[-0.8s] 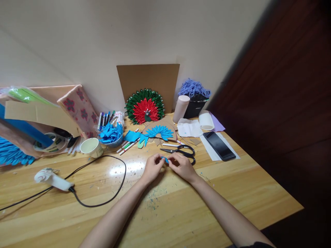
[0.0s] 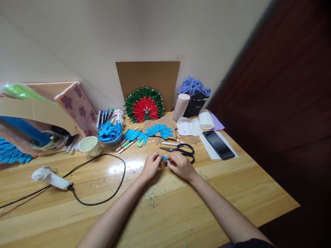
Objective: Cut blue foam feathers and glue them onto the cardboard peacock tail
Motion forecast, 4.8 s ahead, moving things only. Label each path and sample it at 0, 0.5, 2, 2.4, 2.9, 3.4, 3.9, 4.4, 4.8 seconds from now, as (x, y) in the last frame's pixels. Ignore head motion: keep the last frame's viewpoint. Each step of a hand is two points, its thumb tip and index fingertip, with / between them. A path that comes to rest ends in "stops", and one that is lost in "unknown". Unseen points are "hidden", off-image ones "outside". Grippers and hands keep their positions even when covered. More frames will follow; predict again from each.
left hand: (163, 156)/(163, 161) (165, 157)/(164, 159) (165, 155)/(165, 160) (166, 155)/(166, 159) (168, 158)/(168, 159) (168, 158)/(167, 161) (169, 160)/(167, 153) (167, 158)/(169, 158) (167, 158)/(168, 159)
right hand: (169, 161)/(167, 162) (169, 158)/(169, 157) (169, 158)/(168, 158) (168, 157)/(169, 156) (169, 157)/(170, 156) (169, 157)/(171, 156) (170, 155)/(175, 155) (170, 156)/(172, 154) (171, 157)/(170, 158)

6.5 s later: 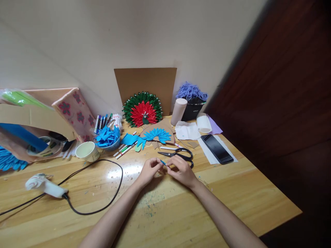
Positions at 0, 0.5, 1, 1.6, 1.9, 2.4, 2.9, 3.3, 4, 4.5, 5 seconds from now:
small blue foam feather piece: (163, 163) (161, 162) (163, 162) (164, 163) (163, 162) (161, 165) (165, 161) (164, 161) (158, 175) outside (10, 204)
left hand: (165, 164)/(163, 168) (164, 162)/(161, 166) (166, 164)/(165, 161) (166, 164)/(166, 163) (165, 164)/(166, 164) (166, 165)/(165, 166) (163, 160)/(162, 161) (162, 159)/(161, 163) (156, 172)/(155, 176) outside (0, 210)/(11, 207)
right hand: (168, 167)/(167, 168) (167, 166)/(166, 166) (166, 164)/(167, 163) (166, 164)/(167, 162) (166, 164)/(166, 162) (166, 165)/(167, 164) (169, 161)/(168, 161) (166, 163)/(165, 159) (156, 174)/(159, 174) (71, 197)/(72, 195) (43, 200)/(47, 194)

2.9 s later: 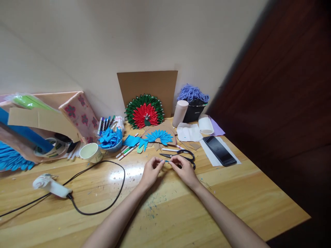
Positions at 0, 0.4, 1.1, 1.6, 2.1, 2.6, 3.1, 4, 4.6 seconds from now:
small blue foam feather piece: (167, 162) (166, 163) (159, 176) (4, 236) (18, 203) (22, 200) (21, 201) (22, 201) (24, 201)
white hot glue gun: (51, 185) (51, 185) (51, 185) (51, 185) (55, 184) (48, 193) (46, 194) (48, 193) (50, 191)
left hand: (164, 161)/(163, 163) (163, 160)/(163, 164) (158, 173)/(157, 177) outside/(7, 237) (9, 208)/(19, 205) (12, 205)/(20, 203) (14, 205)/(21, 202) (17, 204)/(24, 201) (17, 204)/(23, 202)
right hand: (170, 162)/(170, 162) (167, 165)/(166, 160) (158, 175)/(160, 175) (75, 196)/(76, 194) (48, 199)/(53, 193) (46, 206)/(47, 207) (44, 208)/(46, 209) (45, 206)/(43, 204) (46, 203)/(48, 200)

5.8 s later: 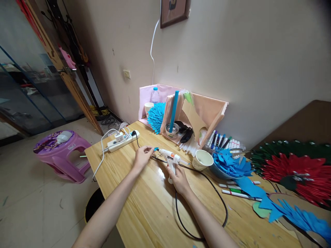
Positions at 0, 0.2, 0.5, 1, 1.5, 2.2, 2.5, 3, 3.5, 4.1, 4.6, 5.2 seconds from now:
small blue foam feather piece: (156, 149) (156, 149) (156, 148) (156, 148) (155, 148) (154, 148) (150, 152) (231, 185) outside outside outside outside
white hot glue gun: (171, 159) (171, 158) (173, 157) (170, 158) (169, 159) (172, 156) (167, 150) stops
left hand: (155, 148)/(154, 149) (156, 148)/(154, 149) (155, 148)/(153, 148) (154, 147)/(153, 148) (154, 147)/(153, 148) (153, 146)/(151, 147) (150, 151)/(148, 152) (228, 179)/(221, 180) outside outside outside outside
right hand: (168, 166)/(165, 166) (168, 165)/(165, 164) (169, 165)/(167, 163) (168, 167)/(165, 168) (168, 167)/(165, 167) (170, 163)/(167, 159) (165, 156)/(164, 153) (276, 210)/(266, 192) outside outside outside outside

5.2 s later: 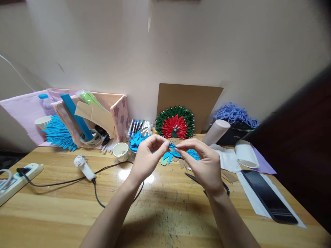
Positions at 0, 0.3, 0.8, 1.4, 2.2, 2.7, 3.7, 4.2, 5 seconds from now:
small blue foam feather piece: (172, 146) (172, 146) (171, 145) (170, 145) (169, 143) (172, 144) (162, 138) (145, 154) (55, 184)
left hand: (171, 142)/(169, 145) (170, 142)/(169, 147) (169, 141)/(168, 146) (169, 140)/(167, 145) (167, 139)/(164, 144) (169, 141)/(167, 146) (159, 134)/(158, 140) (142, 154)/(143, 155) (51, 190)/(56, 184)
right hand: (179, 149)/(177, 149) (179, 148)/(177, 149) (177, 149)/(175, 149) (178, 149)/(176, 149) (177, 150)/(175, 147) (178, 150)/(177, 149) (180, 146)/(177, 143) (168, 155)/(165, 154) (81, 180)/(86, 171)

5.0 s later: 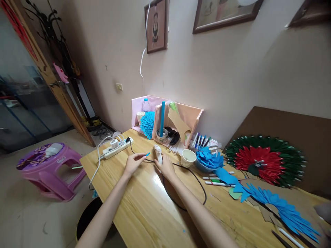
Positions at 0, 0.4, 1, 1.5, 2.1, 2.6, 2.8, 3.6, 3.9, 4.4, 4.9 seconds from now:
small blue foam feather piece: (147, 154) (145, 157) (142, 156) (145, 160) (146, 161) (146, 161) (147, 161) (146, 161) (146, 161) (144, 159) (143, 158)
white hot glue gun: (159, 154) (164, 157) (164, 162) (161, 167) (160, 168) (160, 169) (160, 167) (160, 169) (160, 168) (162, 167) (157, 159)
left hand: (147, 157)/(147, 154) (144, 158)/(144, 157) (140, 156)/(140, 156) (143, 158)/(143, 159) (144, 159)/(144, 160) (144, 159)/(145, 160) (144, 160)/(145, 160) (144, 160)/(145, 160) (144, 160)/(144, 160) (142, 157)/(142, 158) (141, 157)/(140, 156)
right hand: (157, 160)/(159, 156) (162, 165)/(161, 162) (163, 170)/(161, 170) (160, 176)/(158, 177) (159, 177)/(157, 173) (159, 177)/(156, 171) (159, 177)/(156, 171) (159, 176)/(156, 171) (159, 176)/(156, 170) (161, 175)/(158, 174) (155, 167)/(157, 162)

